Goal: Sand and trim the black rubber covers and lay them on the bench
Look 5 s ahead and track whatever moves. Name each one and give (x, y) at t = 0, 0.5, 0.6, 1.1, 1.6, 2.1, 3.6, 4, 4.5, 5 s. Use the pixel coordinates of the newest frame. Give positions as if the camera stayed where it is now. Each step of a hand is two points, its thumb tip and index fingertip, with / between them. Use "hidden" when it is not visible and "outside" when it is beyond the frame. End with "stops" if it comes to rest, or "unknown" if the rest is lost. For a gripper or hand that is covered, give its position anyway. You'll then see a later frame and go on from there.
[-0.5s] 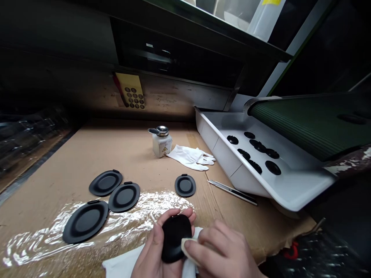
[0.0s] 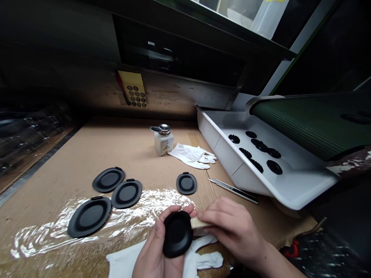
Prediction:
black rubber cover: (177, 234) (178, 234) (178, 235) (174, 227) (176, 231) (178, 234) (180, 232) (175, 235) (177, 235) (179, 236)
beige half-round sanding pad: (201, 224) (193, 244) (193, 246) (164, 244) (175, 235) (184, 218) (212, 218) (222, 221) (217, 224) (195, 242)
left hand: (159, 214)/(174, 207) (162, 215)/(179, 210) (161, 215)/(179, 210) (152, 218)/(177, 211) (158, 215)/(180, 208) (161, 214)/(182, 209) (167, 218)/(178, 202) (164, 220)/(176, 209) (167, 219)/(177, 205) (161, 217)/(180, 208)
right hand: (208, 224)/(198, 217) (198, 257)/(187, 249) (198, 257)/(187, 249) (176, 249)/(165, 243) (185, 242)/(176, 229) (195, 237)/(185, 222) (215, 216)/(209, 208) (225, 185)/(222, 190) (216, 228)/(205, 211) (199, 248)/(187, 235)

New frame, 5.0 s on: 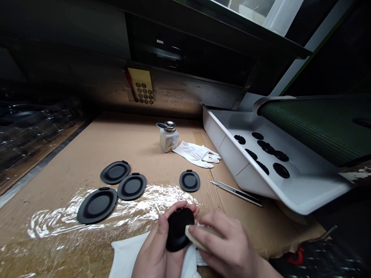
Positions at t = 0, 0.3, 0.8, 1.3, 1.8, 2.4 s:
black rubber cover: (180, 229) (180, 230) (178, 228) (174, 227) stops
beige half-round sanding pad: (195, 237) (211, 200) (225, 219) stops
silver utility knife: (238, 194) (238, 194) (222, 186) (203, 205) (175, 222) (175, 224)
left hand: (164, 210)/(182, 203) (167, 208)/(183, 201) (160, 209)/(177, 203) (163, 213)/(171, 203) (160, 214)/(169, 199) (160, 214)/(170, 200)
right hand: (200, 243)/(188, 229) (210, 200)/(202, 190) (226, 190)/(220, 183) (214, 214)/(205, 197) (186, 231)/(178, 214) (188, 233)/(179, 217)

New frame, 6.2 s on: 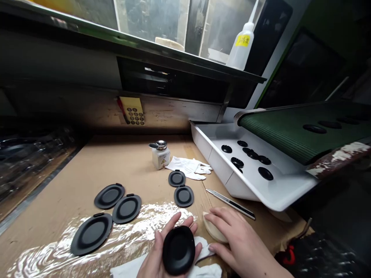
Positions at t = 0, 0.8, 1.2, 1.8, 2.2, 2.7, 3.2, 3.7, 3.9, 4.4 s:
black rubber cover: hidden (178, 245) (180, 243) (179, 245) (180, 245) (173, 255) (176, 244) (178, 246) (176, 249) (177, 246)
beige half-round sanding pad: (214, 228) (209, 201) (192, 235) (197, 246) (194, 254) (171, 240) (177, 244) (184, 229) (175, 235) (203, 208)
right hand: (213, 239)/(205, 219) (208, 206)/(202, 199) (198, 244)/(187, 238) (204, 254)/(193, 251) (197, 261)/(189, 260) (178, 245)/(169, 240) (185, 247)/(178, 238) (194, 242)/(185, 233) (184, 246)/(174, 234) (206, 217)/(200, 213)

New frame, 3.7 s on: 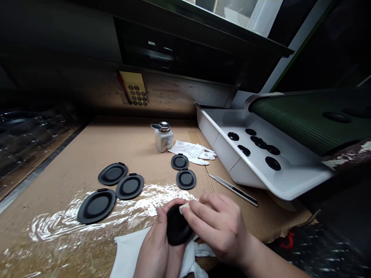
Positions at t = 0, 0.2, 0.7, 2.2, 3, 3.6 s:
black rubber cover: (178, 225) (176, 227) (176, 224) (172, 220) stops
beige half-round sanding pad: (184, 209) (175, 214) (204, 191) (222, 214) stops
silver utility knife: (234, 190) (234, 190) (234, 190) (173, 214) (173, 216) (171, 219)
left hand: (163, 204)/(184, 201) (164, 204)/(181, 201) (160, 207)/(177, 200) (164, 213)/(168, 196) stops
right hand: (194, 223)/(185, 213) (184, 225)/(174, 213) (208, 200)/(201, 195) (183, 220)/(175, 207) (184, 222)/(174, 210) (185, 225)/(173, 213)

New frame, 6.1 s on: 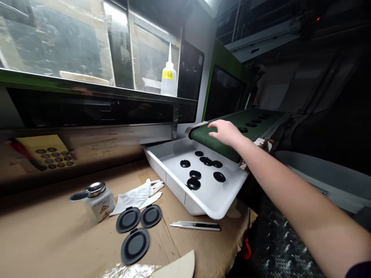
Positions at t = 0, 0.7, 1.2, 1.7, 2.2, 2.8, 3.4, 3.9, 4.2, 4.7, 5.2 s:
black rubber cover: (212, 182) outside outside outside outside outside outside outside outside outside outside
beige half-round sanding pad: (177, 269) (177, 269) outside outside outside outside outside outside outside outside outside
right hand: (210, 135)/(209, 130) outside outside outside outside outside outside outside outside outside outside

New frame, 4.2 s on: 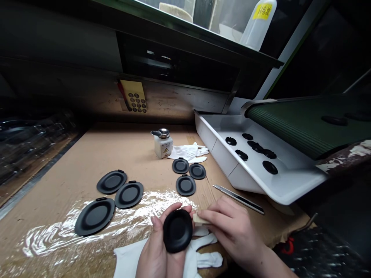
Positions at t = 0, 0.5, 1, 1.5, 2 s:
black rubber cover: (177, 231) (177, 228) (168, 241) (172, 241) (179, 233)
beige half-round sanding pad: (201, 219) (176, 244) (164, 203) (194, 197) (217, 193)
right hand: (206, 222)/(195, 218) (184, 247)/(179, 245) (171, 211)/(166, 202) (172, 223)/(166, 220) (212, 196)/(209, 184)

